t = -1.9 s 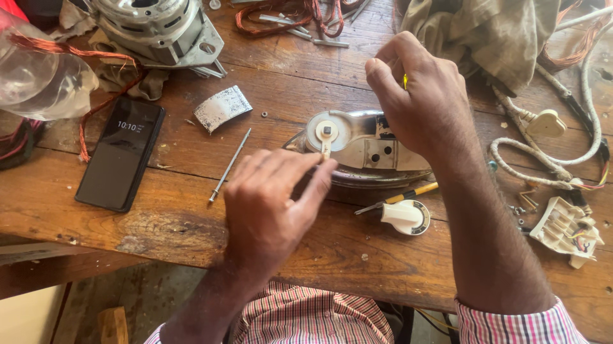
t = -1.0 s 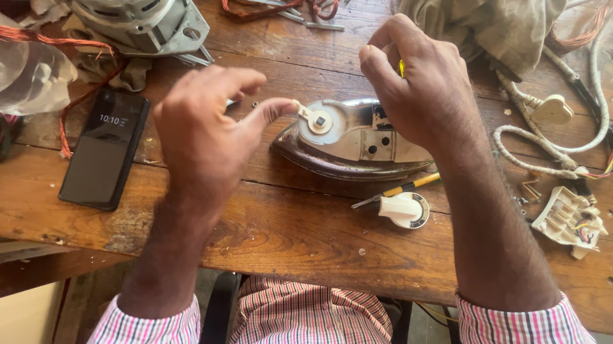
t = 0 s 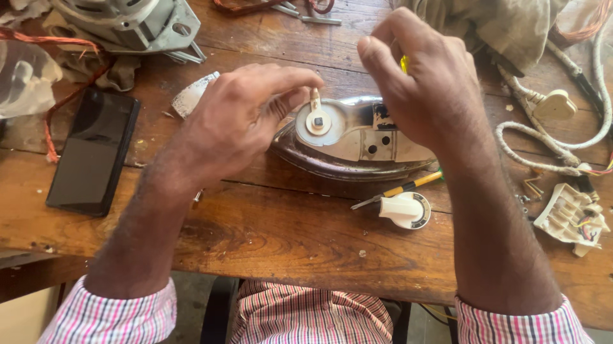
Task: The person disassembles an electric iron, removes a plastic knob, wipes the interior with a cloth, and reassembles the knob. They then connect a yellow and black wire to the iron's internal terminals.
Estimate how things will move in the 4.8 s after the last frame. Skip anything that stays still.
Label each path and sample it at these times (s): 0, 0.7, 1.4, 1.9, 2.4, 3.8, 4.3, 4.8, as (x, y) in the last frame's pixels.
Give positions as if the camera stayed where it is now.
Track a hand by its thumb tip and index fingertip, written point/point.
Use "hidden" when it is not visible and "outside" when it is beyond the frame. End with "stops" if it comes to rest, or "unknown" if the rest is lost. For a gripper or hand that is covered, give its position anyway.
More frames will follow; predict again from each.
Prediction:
cream plastic thermostat lever: (318, 117) (313, 127) (313, 127) (317, 131) stops
yellow tester screwdriver: (404, 63) (406, 65) (404, 64) (409, 60) (503, 75) (448, 132) (422, 128) (422, 128)
left hand: (303, 101)/(317, 87) (303, 167)/(295, 154) (322, 178)/(308, 153) (325, 168)/(288, 134) (334, 204)/(288, 155) (302, 181)/(288, 177) outside outside
right hand: (364, 42)/(374, 53) (351, 44)/(367, 49) (350, 45)/(368, 49) (362, 41)/(376, 47) (477, 82)/(469, 77) (430, 157)/(416, 139) outside outside

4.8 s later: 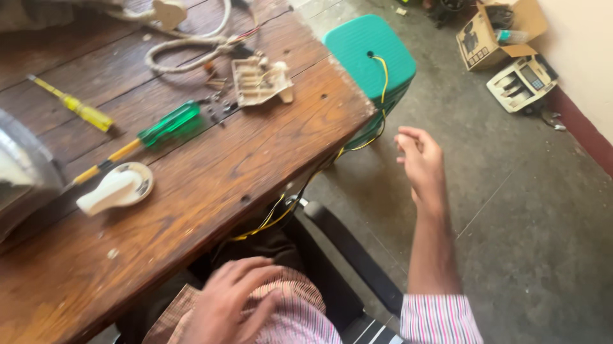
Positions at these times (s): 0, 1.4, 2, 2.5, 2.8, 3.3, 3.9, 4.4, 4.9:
yellow and black wire pair: (273, 215) hidden (65, 277) (41, 291) (35, 283) (42, 245) (41, 242) stops
left hand: (274, 297)/(273, 274) (153, 291)/(178, 263) (6, 333)/(55, 294) outside/(11, 303) outside/(24, 300) outside/(16, 262) outside/(17, 258) outside/(15, 259) outside/(18, 254)
right hand: (402, 132)/(399, 126) (301, 124)/(308, 114) (88, 338)/(88, 323) (74, 282)/(70, 265) (95, 224)/(91, 206) (48, 241)/(40, 230) (36, 238)/(30, 229) (37, 235)/(32, 226) (40, 228)/(41, 221)

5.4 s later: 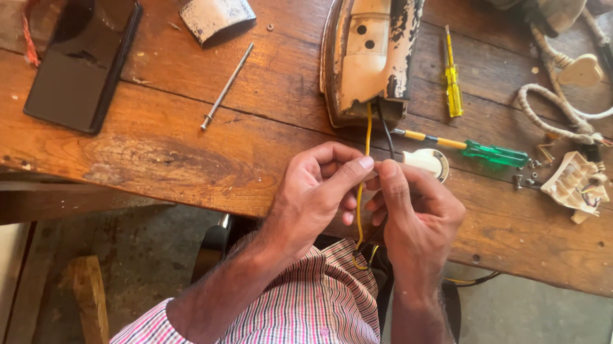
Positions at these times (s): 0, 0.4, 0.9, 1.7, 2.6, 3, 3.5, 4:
left hand: (365, 163)/(367, 168) (365, 156)/(370, 167) (371, 151)/(373, 163) (364, 148)/(370, 167) (366, 148)/(369, 164) (358, 147)/(364, 164) (362, 146)/(366, 162) (364, 145)/(371, 160)
right hand: (389, 168)/(380, 165) (381, 170)/(373, 155) (387, 168)/(385, 161) (389, 169)/(389, 165) (392, 169)/(392, 164) (390, 170)/(391, 165) (375, 165)/(367, 158) (373, 165)/(370, 147)

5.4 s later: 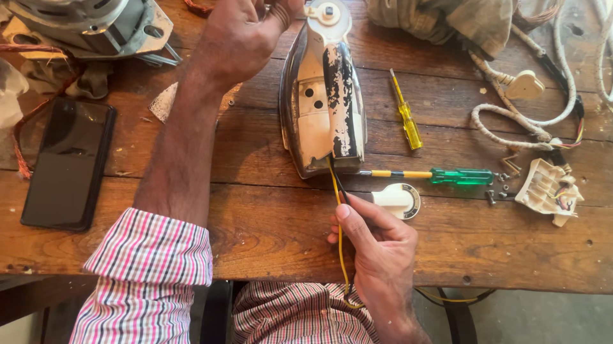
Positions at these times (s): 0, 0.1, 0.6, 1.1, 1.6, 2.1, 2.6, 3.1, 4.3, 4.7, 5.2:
cream plastic thermostat lever: (323, 12) (323, 14) (324, 12) (327, 9) (325, 10) (327, 12) (335, 13) (335, 12) (326, 32) (330, 33) (324, 29)
yellow and black wire pair: (340, 212) (340, 213) (341, 212) (340, 213) (340, 213) (341, 213) (341, 213) (339, 213) (343, 224) stops
left hand: (295, 6)/(299, 22) (295, 3)/(300, 22) outside/(290, 21) outside (312, 23)/(300, 19) (312, 30)/(306, 17) (314, 30)/(302, 35) (324, 33)/(332, 12) (314, 38)/(321, 37) (321, 55)/(319, 35) (342, 106)/(322, 25)

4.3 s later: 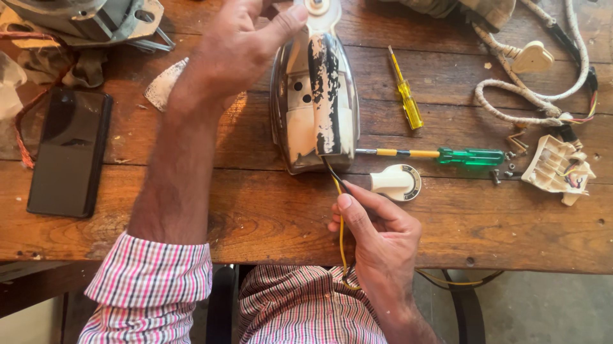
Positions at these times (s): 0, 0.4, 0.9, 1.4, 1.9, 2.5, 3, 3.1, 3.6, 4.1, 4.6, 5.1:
cream plastic thermostat lever: (317, 5) (321, 5) (314, 1) (309, 5) (305, 9) outside (307, 1) (306, 0) (311, 0) (311, 0) (309, 7) outside
left hand: (304, 11)/(313, 11) (312, 28)/(311, 9) (335, 81)/outside (327, 81)/(284, 8) (329, 75)/(289, 3) (330, 76)/outside (328, 78)/outside (328, 78)/outside (324, 79)/outside (330, 58)/outside outside outside

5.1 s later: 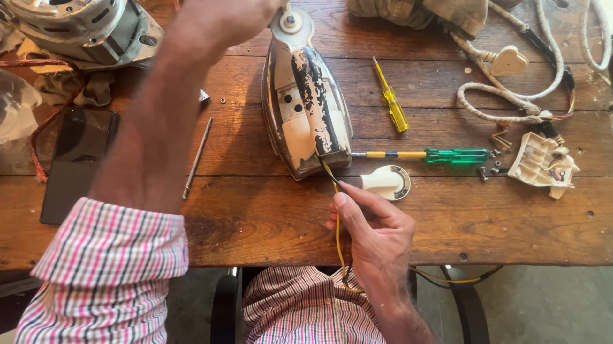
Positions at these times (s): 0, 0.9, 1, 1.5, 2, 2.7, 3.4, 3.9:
cream plastic thermostat lever: (290, 18) (287, 18) (285, 19) (285, 22) (285, 22) (292, 20) (294, 17) (303, 17)
left hand: outside/(269, 16) (274, 42)/(263, 21) (275, 40)/(261, 20) (276, 38)/(264, 31) (267, 27)/(267, 14) (272, 24)/(283, 20) (277, 14)/(284, 18) (302, 46)/(291, 4)

